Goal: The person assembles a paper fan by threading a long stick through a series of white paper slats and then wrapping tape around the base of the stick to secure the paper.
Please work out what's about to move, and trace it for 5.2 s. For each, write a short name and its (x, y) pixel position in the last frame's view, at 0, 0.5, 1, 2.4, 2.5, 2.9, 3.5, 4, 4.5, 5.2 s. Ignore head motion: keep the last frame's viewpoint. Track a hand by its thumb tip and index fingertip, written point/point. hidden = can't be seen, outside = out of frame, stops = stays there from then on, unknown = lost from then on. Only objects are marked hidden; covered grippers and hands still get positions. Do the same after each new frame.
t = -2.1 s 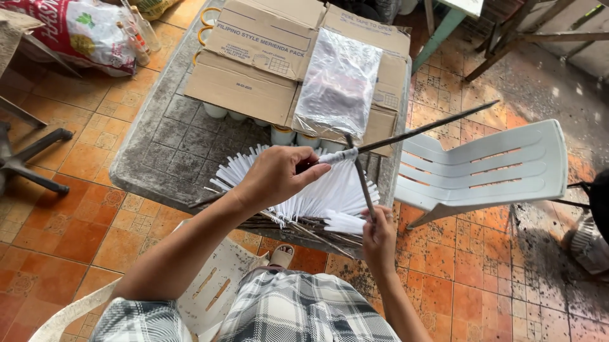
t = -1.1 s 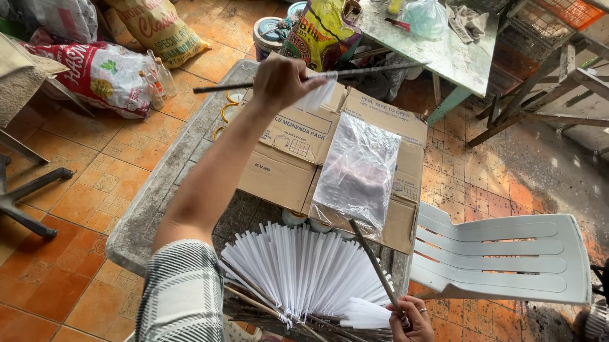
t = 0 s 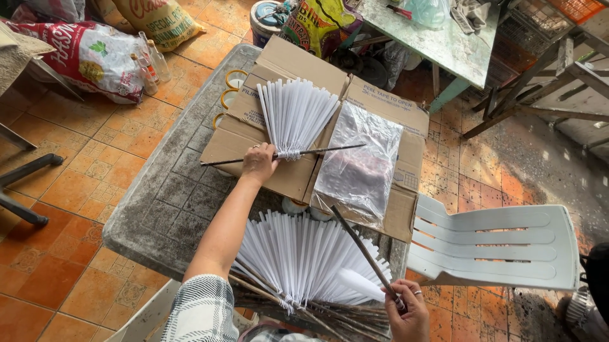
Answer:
stick with large bundle of white slats: (288, 150) (269, 146) stops
stick with small bundle of white slats: (392, 293) (382, 324) (356, 295) (358, 178) (352, 191) (350, 195) (353, 202) stops
dark stick with white slats: hidden hidden hidden hidden hidden hidden hidden hidden (287, 226) (306, 229)
left hand: (278, 162)/(271, 152) (284, 217)/(284, 207) (280, 276)/(279, 268) (278, 273)/(278, 271) (277, 273)/(278, 271) (277, 274)/(278, 269) (250, 273)/(253, 269) (249, 279)/(249, 272) (243, 269)/(244, 264) (283, 244)/(284, 220)
right hand: (384, 294)/(383, 288) (376, 299)/(375, 290) (351, 255)/(350, 247) (344, 181)/(346, 180) (337, 191)/(340, 189) (341, 195)/(340, 186) (291, 302)/(295, 279) (296, 283)/(296, 277) (307, 247)/(311, 241) (355, 248)/(358, 239)

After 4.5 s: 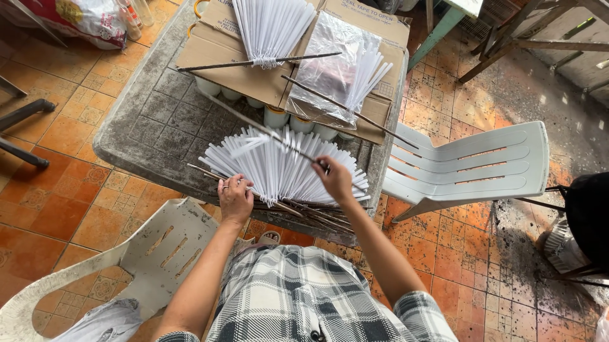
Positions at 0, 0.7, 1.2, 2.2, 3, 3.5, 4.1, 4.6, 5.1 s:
dark stick with white slats: (290, 147) (308, 124) (311, 138) (261, 117) (204, 118) (217, 149) (264, 154) (268, 153) (271, 149)
brown stick with white slats: hidden hidden hidden hidden (275, 133) (343, 100) (400, 103) (419, 120) (425, 131)
left hand: (250, 193)/(251, 187) (286, 134)/(287, 111) (303, 150)/(302, 150) (274, 137)/(276, 128) (192, 135)/(197, 133) (213, 148)/(196, 159) (255, 161)/(250, 158) (266, 155)/(246, 163) (275, 148)/(254, 155)
right hand: (310, 167)/(314, 162) (355, 139)/(358, 131) (353, 154)/(355, 147) (300, 177)/(302, 177) (297, 158)/(301, 154) (378, 124)/(376, 118) (424, 127)/(426, 120) (440, 138)/(444, 134) (444, 146)/(446, 142)

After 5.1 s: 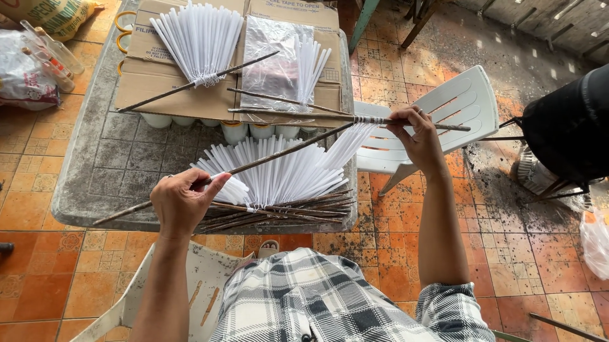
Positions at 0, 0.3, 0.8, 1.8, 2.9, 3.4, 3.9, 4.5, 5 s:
dark stick with white slats: (225, 176) (230, 168) (247, 169) (291, 197) (260, 178) (242, 174) (212, 183) (195, 195) (191, 195)
brown stick with white slats: (360, 120) (356, 128) (344, 127) (339, 180) (335, 137) (323, 137) (304, 148) stops
left hand: (227, 175)/(209, 187) (231, 166)/(211, 176) (244, 173)/(230, 183) (286, 197)/(274, 217) (255, 184)/(239, 209) (235, 179)/(227, 204) (203, 189)/(200, 214) (184, 200)/(186, 226) (180, 202)/(182, 226)
right hand: (387, 124)/(388, 120) (383, 130)/(383, 125) (374, 134)/(372, 126) (368, 192)/(367, 186) (328, 140)/(328, 136) (320, 157)/(323, 145) (256, 216)/(262, 205) (257, 215)/(256, 206) (258, 212)/(257, 199)

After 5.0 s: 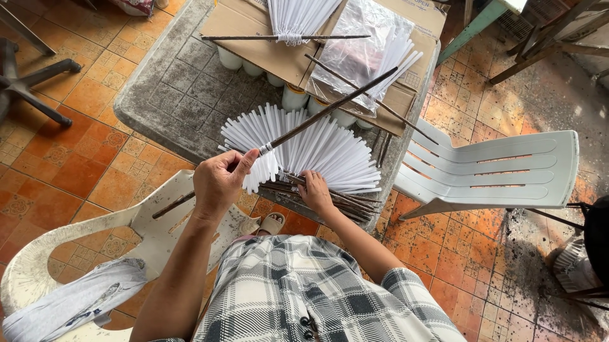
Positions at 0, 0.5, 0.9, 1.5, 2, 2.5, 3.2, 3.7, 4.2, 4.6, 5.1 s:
dark stick with white slats: (266, 148) (275, 153) (275, 152) (282, 157) (297, 164) (312, 165) (316, 169) (325, 168) (323, 166) (357, 178) (334, 184)
thin dark stick with white slats: (303, 181) (300, 179) (299, 165) (369, 116) (463, 118) (488, 148) (486, 163) (471, 167) (448, 154) (360, 176) (483, 230)
left hand: (256, 151)/(246, 174) (265, 154)/(253, 178) (267, 153)/(254, 176) (277, 163)/(258, 179) (294, 170)/(270, 181) (308, 169)/(282, 182) (314, 171)/(285, 182) (320, 170)/(291, 179) (318, 168)/(294, 179) (352, 180)/(332, 200) (330, 185)/(311, 203)
right hand: (299, 188)/(302, 176) (298, 187)/(304, 179) (305, 176)/(310, 171) (372, 126)/(376, 120) (481, 126)/(488, 121) (514, 157)/(518, 154) (501, 168)/(507, 163) (482, 171)/(486, 163) (465, 160)/(468, 154) (374, 186)/(374, 179) (471, 245)/(472, 243)

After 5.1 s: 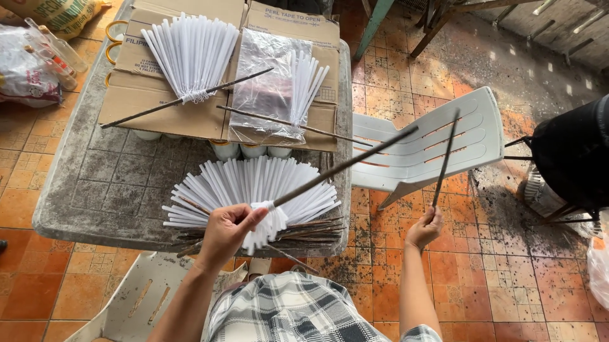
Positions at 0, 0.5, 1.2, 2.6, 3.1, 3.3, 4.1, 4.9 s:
stick with small bundle of white slats: (295, 125) (295, 125) (295, 125) (340, 77) (362, 185) (356, 197) (350, 200) (341, 204)
dark stick with white slats: (270, 206) (265, 196) (244, 198) (240, 193) (263, 185) (283, 177) (311, 179) (307, 182)
thin dark stick with white slats: (438, 190) (353, 140) (351, 156) hidden hidden hidden hidden hidden
left hand: (266, 209)/(256, 232) (259, 204)/(251, 227) (238, 205)/(225, 229) (250, 217)/(252, 231) (295, 208)/(278, 194) (323, 219)/(297, 194) (333, 221)/(318, 201) (332, 225)/(316, 203)
right hand: (433, 208)/(433, 206) (352, 154)/(354, 145) (343, 174)/(351, 162) (339, 87)/(344, 75) (367, 200)/(363, 197) (362, 212)/(359, 202) (359, 215)/(355, 209) (351, 218)/(346, 211)

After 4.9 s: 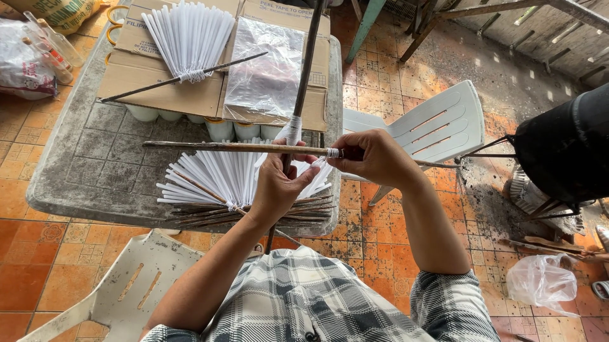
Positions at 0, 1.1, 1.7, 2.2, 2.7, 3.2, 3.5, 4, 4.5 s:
stick with small bundle of white slats: (325, 152) (324, 152) (321, 153) (348, 136) (356, 117) (359, 115) (361, 121) (312, 136) (287, 174)
dark stick with white slats: (294, 129) (301, 134) (277, 130) (267, 166) (257, 204) (257, 204) (258, 203) (258, 192) (277, 175)
left hand: (317, 169)/(303, 149) (314, 172)/(303, 154) (299, 165)/(287, 147) (267, 182)/(267, 187) (252, 215)/(244, 232) (252, 213)/(240, 232) (253, 212)/(240, 231) (258, 206)/(253, 219) (275, 190)/(274, 197)
right hand: (334, 164)/(330, 157) (333, 162)/(332, 158) (339, 163)/(339, 160) (352, 108)/(359, 115) (369, 92)/(371, 91) (372, 87)/(370, 88) (370, 90)/(369, 89) (322, 128)/(317, 119) (294, 187)/(288, 183)

